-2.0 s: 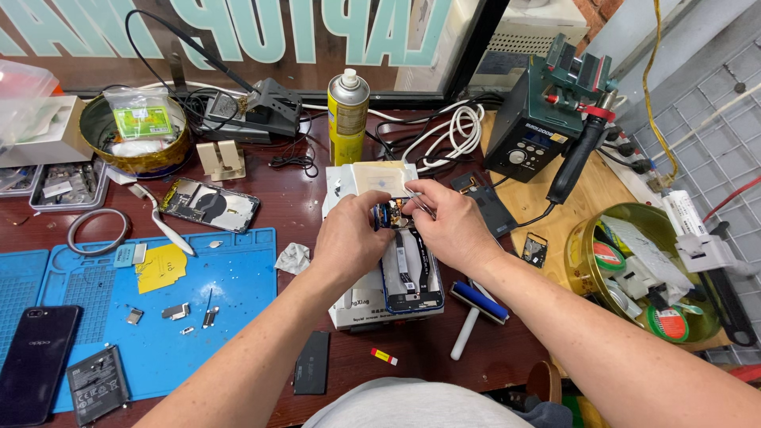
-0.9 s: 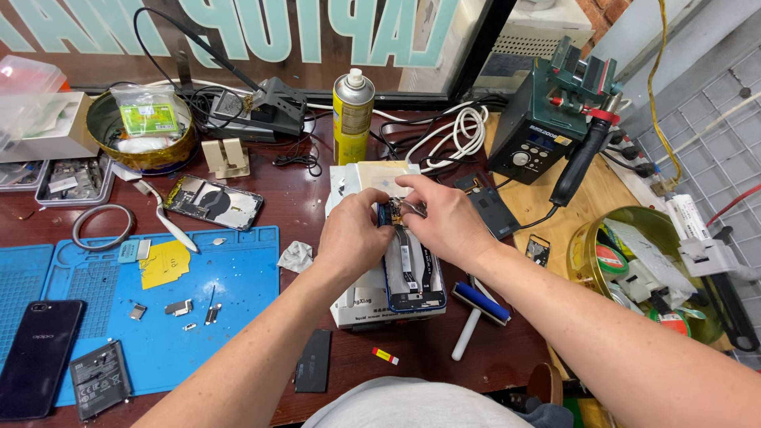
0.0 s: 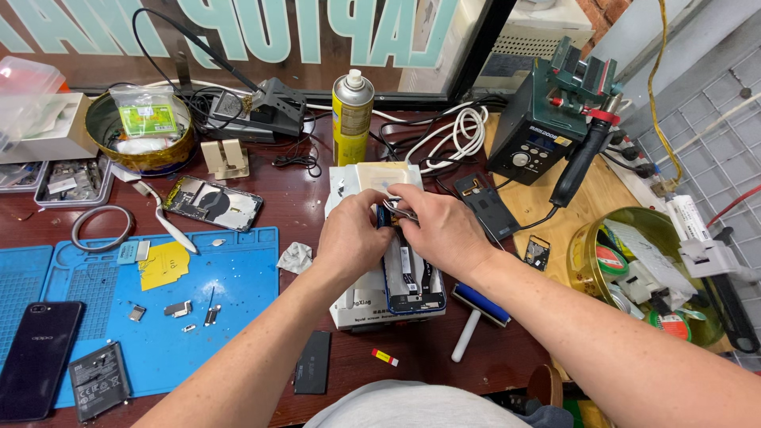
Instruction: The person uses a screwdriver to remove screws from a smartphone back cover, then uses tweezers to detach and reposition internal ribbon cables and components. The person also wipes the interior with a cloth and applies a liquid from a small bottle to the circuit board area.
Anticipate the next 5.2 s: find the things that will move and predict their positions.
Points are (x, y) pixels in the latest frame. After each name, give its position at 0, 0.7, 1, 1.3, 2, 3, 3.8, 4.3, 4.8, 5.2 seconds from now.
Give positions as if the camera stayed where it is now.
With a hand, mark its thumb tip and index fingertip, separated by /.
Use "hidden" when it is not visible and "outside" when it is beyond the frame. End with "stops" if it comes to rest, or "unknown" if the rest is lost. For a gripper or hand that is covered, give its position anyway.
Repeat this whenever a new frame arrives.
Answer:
curved metal tweezers: (402, 213) (391, 202) (393, 202) (395, 203) (422, 201) (416, 197) (442, 218) (435, 221) (437, 218) (422, 203)
right hand: (405, 219)/(392, 189) (403, 215)/(386, 176) (401, 210)/(386, 175) (402, 209)/(386, 176) (422, 211)/(412, 174) (403, 213)/(402, 194) (423, 214)/(418, 184) (412, 214)/(404, 190) (416, 216)/(409, 189) (406, 217)/(398, 192)

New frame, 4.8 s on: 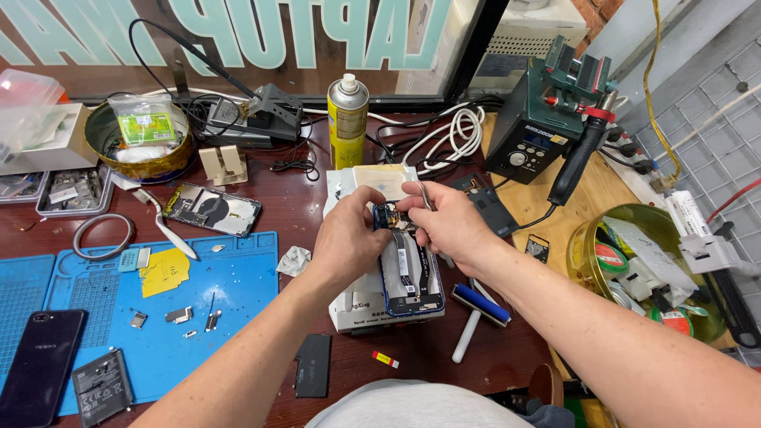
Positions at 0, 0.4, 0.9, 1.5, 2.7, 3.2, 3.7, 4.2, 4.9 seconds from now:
curved metal tweezers: (433, 218) (417, 202) (408, 211) (411, 205) (480, 191) (499, 210) (523, 227) (518, 244) (546, 256)
small phone circuit board: (386, 216) (386, 214) (385, 214) (386, 215) (343, 122) (382, 149) (390, 167) (386, 167) (523, 157)
left hand: (387, 237)/(378, 201) (386, 235)/(378, 201) (386, 234)/(378, 201) (386, 234)/(377, 202) (309, 116)/(347, 131) (375, 168)/(368, 145) (375, 183)/(376, 152) (371, 182)/(375, 155) (505, 169)/(487, 157)
right hand: (412, 215)/(404, 189) (402, 217)/(394, 193) (405, 219)/(394, 193) (400, 212)/(392, 184) (464, 197)/(460, 181) (482, 213)/(479, 198) (506, 229)/(502, 215) (506, 228)/(503, 213) (540, 237)/(540, 226)

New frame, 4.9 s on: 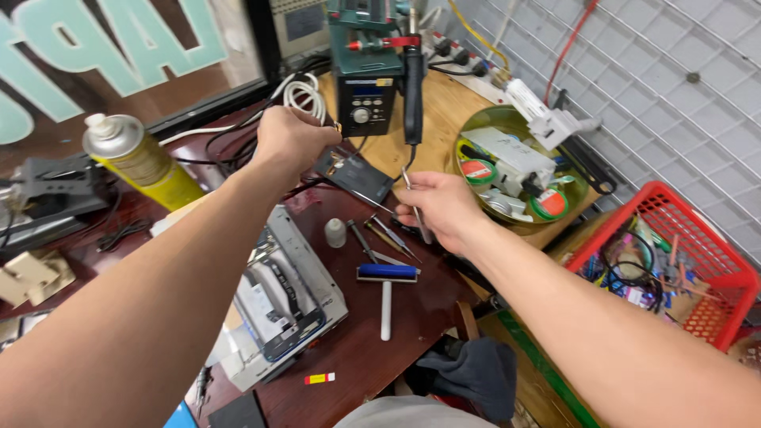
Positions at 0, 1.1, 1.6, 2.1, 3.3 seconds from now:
curved metal tweezers: (416, 208) (436, 158) (252, 197) (164, 297) (150, 303)
small phone circuit board: (337, 128) hidden hidden (298, 249) (298, 249)
left hand: (340, 142)/(320, 135) (415, 125)/(414, 142) (253, 235)/(258, 207) (172, 301)/(166, 299) (180, 322)/(181, 324)
right hand: (402, 193)/(401, 180) (441, 147)/(440, 151) (324, 182)/(315, 195) (389, 216)/(383, 224) (400, 252)/(405, 248)

